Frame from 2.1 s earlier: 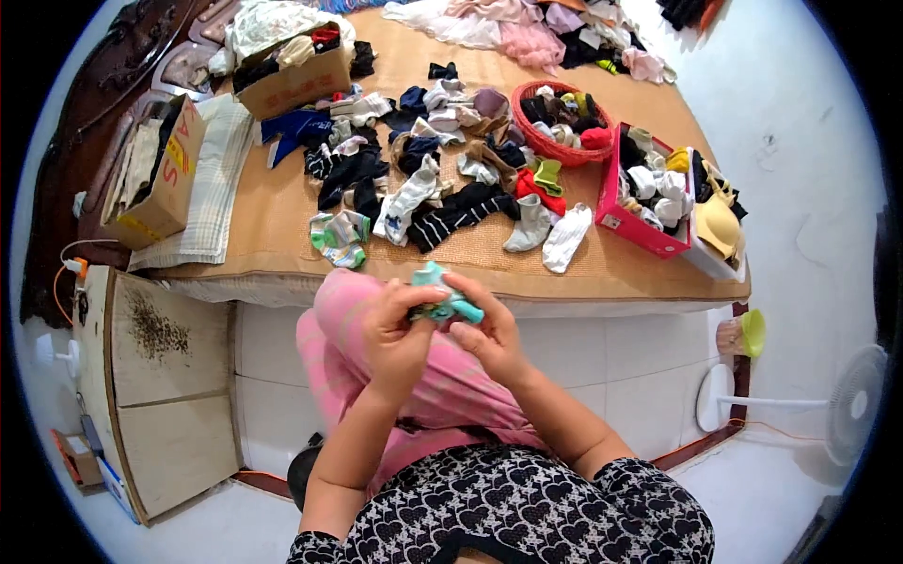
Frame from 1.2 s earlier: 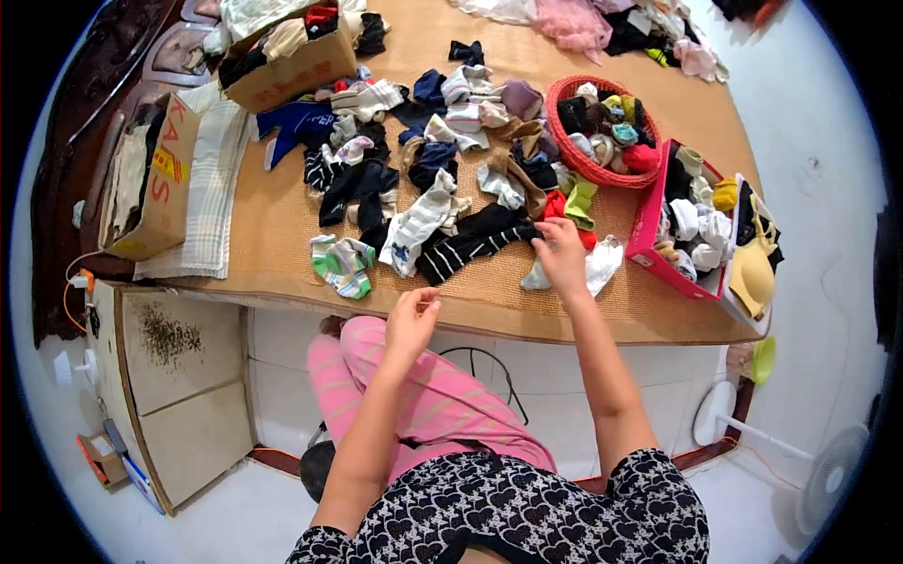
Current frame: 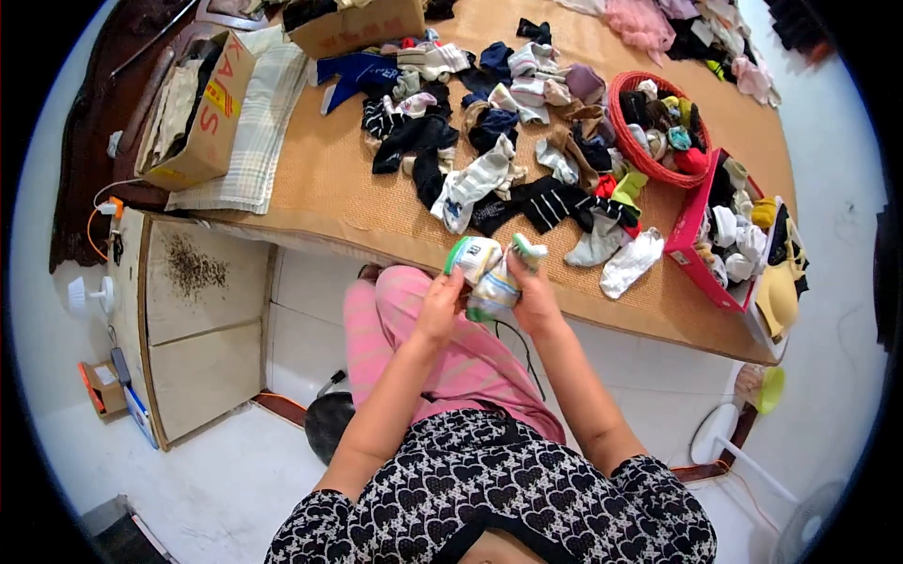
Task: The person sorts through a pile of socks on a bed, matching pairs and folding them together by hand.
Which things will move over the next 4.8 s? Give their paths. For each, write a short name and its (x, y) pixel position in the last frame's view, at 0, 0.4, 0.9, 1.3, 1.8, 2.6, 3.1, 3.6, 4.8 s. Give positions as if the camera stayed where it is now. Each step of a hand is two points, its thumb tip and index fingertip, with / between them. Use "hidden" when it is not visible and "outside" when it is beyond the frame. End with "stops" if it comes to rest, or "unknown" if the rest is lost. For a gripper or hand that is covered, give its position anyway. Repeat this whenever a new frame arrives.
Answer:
green and white striped sock pair: (488, 275) (438, 258) (456, 308) (437, 314) (443, 339) (447, 328) (446, 324) (444, 313) (432, 328)
left hand: (462, 268)/(478, 266) (402, 263)/(427, 248) (447, 295)/(460, 291) (407, 293)/(440, 286) (423, 300)/(450, 299) (419, 307)/(444, 299) (421, 312)/(442, 295) (424, 311)/(450, 309) (429, 313)/(445, 307)
right hand: (511, 255)/(500, 250) (530, 268)/(529, 258) (535, 256)/(514, 243) (459, 357)/(431, 346) (453, 376)/(448, 368) (450, 315)/(449, 302) (455, 306)/(461, 293) (447, 330)/(442, 323) (444, 354)/(434, 350)

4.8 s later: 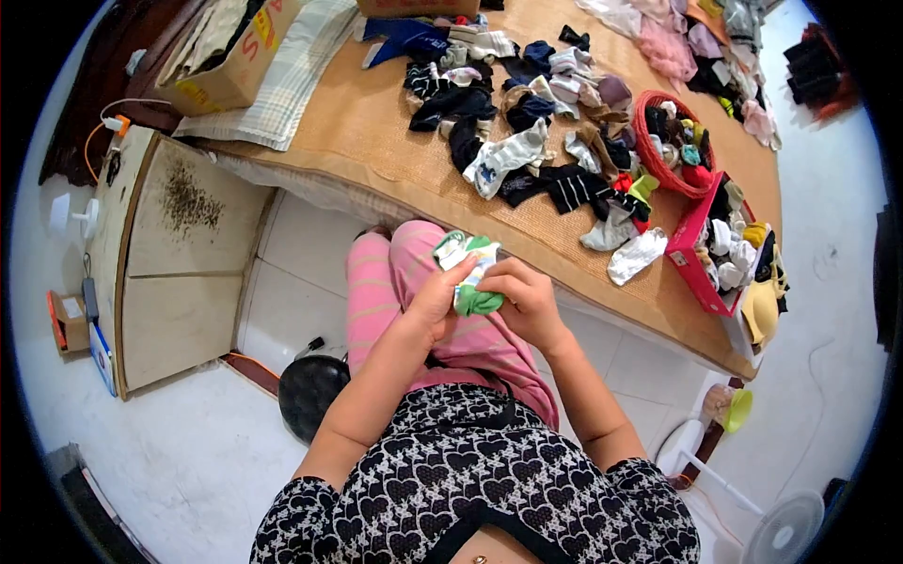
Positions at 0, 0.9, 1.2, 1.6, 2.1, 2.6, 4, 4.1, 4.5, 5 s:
green and white striped sock pair: (471, 272) (486, 264) (484, 261) (486, 258) (490, 265) (473, 264) (516, 274) (522, 272) (667, 163) (704, 143)
left hand: (472, 255)/(485, 254) (476, 270)/(486, 254) (488, 273)/(487, 249) (481, 271)/(479, 242) (478, 276)/(488, 254) (472, 270)/(473, 242) (514, 271)/(522, 266) (523, 271)/(529, 269) (541, 287)/(547, 286) (509, 268)/(511, 264)
right hand: (488, 293)/(483, 285) (493, 284)/(500, 283) (496, 282)/(510, 254) (504, 277)/(514, 259) (511, 271)/(512, 251) (484, 290)/(491, 273) (528, 285)/(533, 281) (537, 282)/(543, 280) (676, 194)/(689, 184) (614, 204)/(620, 195)

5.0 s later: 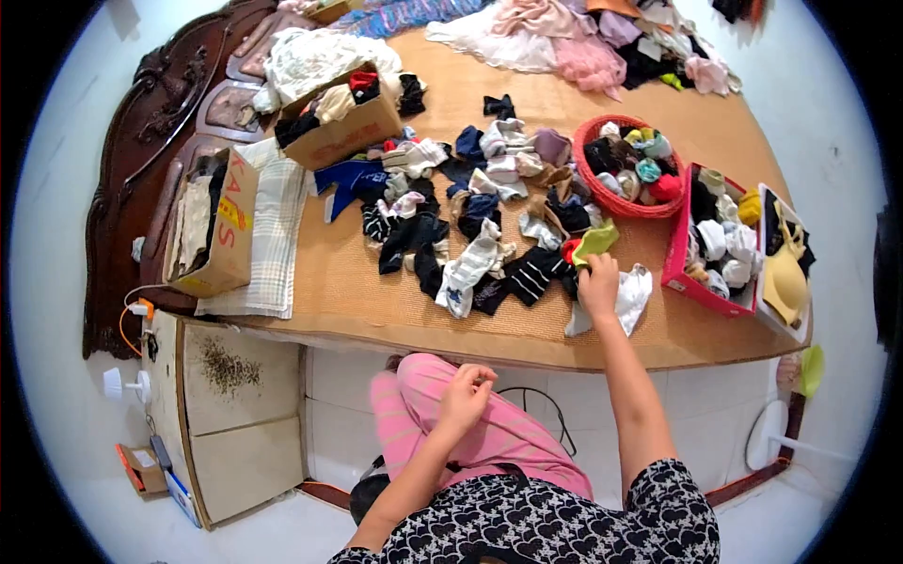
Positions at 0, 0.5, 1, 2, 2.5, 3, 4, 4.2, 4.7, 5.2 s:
lime green sock: (597, 243) (583, 243) (582, 243) (585, 246) (585, 246) (585, 246) (520, 274) (525, 291) (458, 414) (442, 447)
lime green sock: hidden hidden hidden (414, 222) (452, 239) (457, 252) (458, 384) (459, 384) (414, 391) (386, 419)
light blue patterned sock: hidden hidden hidden (413, 207) (484, 264) (486, 274) stops
bunch of assorted socks: (391, 195) (391, 195) (418, 188) (454, 229) stops
left hand: (488, 383)/(491, 377) (412, 250)/(394, 227) (422, 175)/(414, 169) (406, 225)/(395, 213) (466, 303)/(475, 288) (456, 259)/(450, 263) (442, 369)/(456, 359) (438, 374)/(459, 364) (416, 392)/(414, 373) (346, 406)/(358, 393)
right hand: (583, 271)/(585, 260) (544, 280)/(554, 251) (548, 280)/(552, 252) (547, 285)/(552, 255) (547, 283)/(554, 256) (561, 273)/(565, 261) (534, 279)/(531, 269) (542, 295)/(539, 288) (455, 412)/(455, 399) (439, 445)/(444, 439)

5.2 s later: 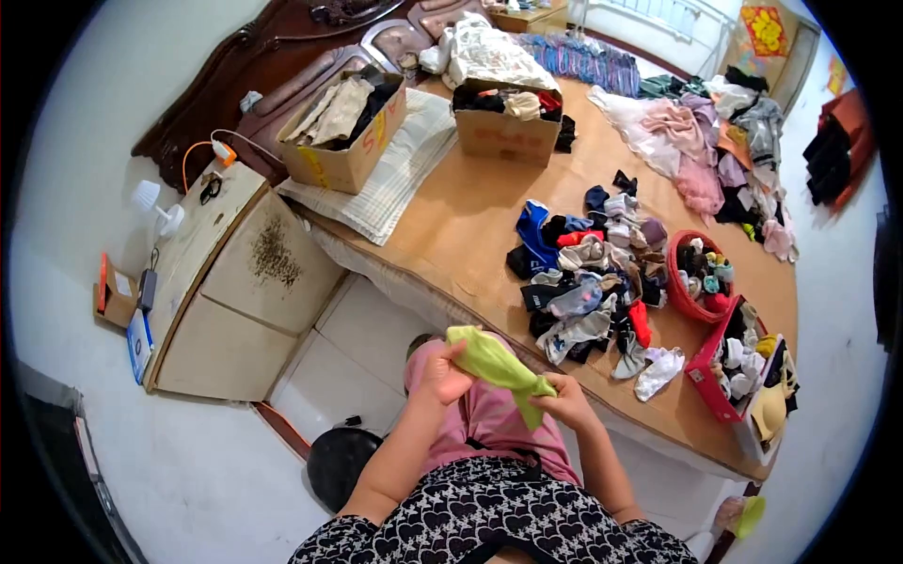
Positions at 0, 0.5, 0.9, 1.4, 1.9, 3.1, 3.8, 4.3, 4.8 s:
lime green sock: (529, 403) (576, 367) (529, 331) (510, 356) (507, 367) (521, 350) (507, 371) (516, 377) (508, 363)
lime green sock: (494, 361) (506, 353) (490, 349) (492, 354) (493, 359) (516, 350) (505, 370) (511, 375) (504, 362)
left hand: (463, 334)/(475, 329) (450, 321)/(477, 316) (450, 335)/(472, 330) (459, 330)/(477, 325) (495, 350)/(483, 333) (494, 358)/(490, 356) (505, 376)/(516, 385) (503, 369)/(523, 375) (499, 360)/(510, 354)
right hand: (530, 400)/(535, 396) (573, 355)/(573, 349) (542, 338)/(540, 316) (533, 373)/(533, 355) (518, 403)/(512, 390) (540, 348)/(537, 334) (517, 404)/(512, 395) (511, 414)/(512, 412) (526, 408)/(517, 400)

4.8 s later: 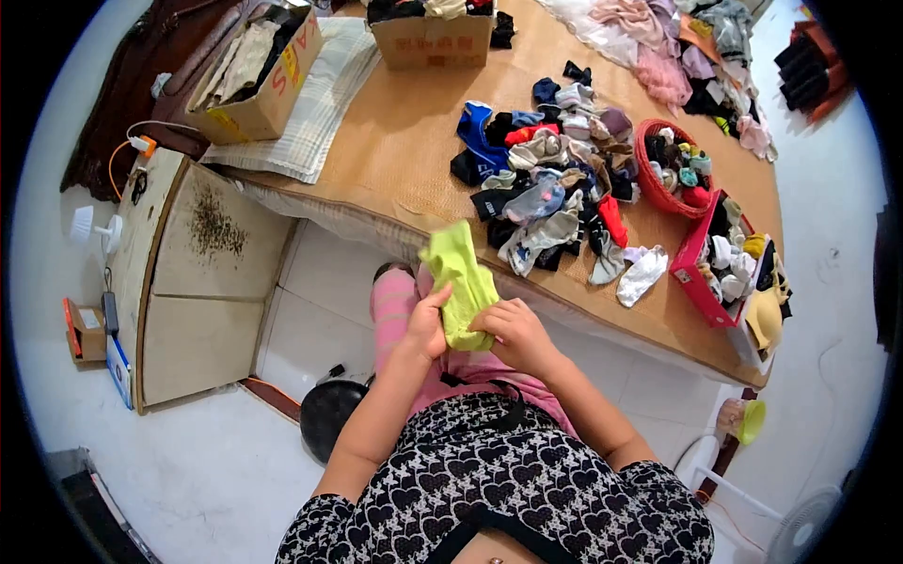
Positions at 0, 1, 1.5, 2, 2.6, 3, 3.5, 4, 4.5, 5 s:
lime green sock: (463, 286) (470, 303) (468, 296) (466, 293) (465, 294) (464, 285) (466, 295) (467, 293) (455, 296) (454, 304)
lime green sock: (459, 286) (464, 303) (462, 296) (460, 294) (460, 295) (460, 286) (461, 296) (465, 293) (455, 296) (454, 304)
left hand: (452, 285)/(466, 275) (450, 289)/(443, 290) (481, 344)/(476, 326) (470, 334)/(459, 325) (471, 327)/(466, 320) (470, 326)/(469, 307) (463, 323)/(458, 311) (460, 306)/(444, 297) (454, 318)/(444, 306) (443, 290)/(441, 286)
right hand: (492, 336)/(479, 330) (499, 360)/(491, 346) (497, 342)/(493, 329) (478, 322)/(494, 317) (485, 338)/(488, 313) (479, 305)/(487, 308) (483, 326)/(487, 309) (472, 295)/(487, 257) (481, 325)/(463, 312) (481, 317)/(464, 313)

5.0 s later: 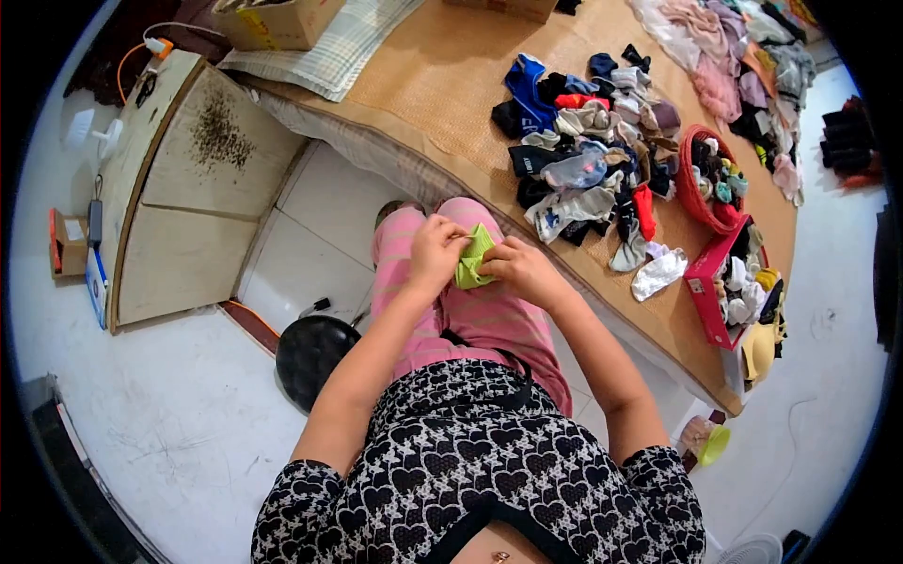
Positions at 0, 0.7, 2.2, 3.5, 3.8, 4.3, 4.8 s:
lime green sock: (476, 258) (489, 261) (530, 244) (526, 245) (550, 254) (549, 265) (725, 176)
lime green sock: (476, 258) (489, 261) (530, 244) (526, 245) (550, 254) (549, 265) (725, 176)
left hand: (466, 240)/(464, 235) (477, 271)/(477, 251) (540, 256)/(550, 236) (528, 238)/(521, 227) (553, 236)/(551, 223) (558, 277)/(557, 224) (541, 269)/(542, 249)
right hand: (502, 278)/(485, 270) (507, 268)/(507, 254) (578, 254)/(560, 222) (558, 269)/(554, 265) (578, 273)/(576, 276) (565, 272)/(567, 245) (679, 233)/(685, 230)

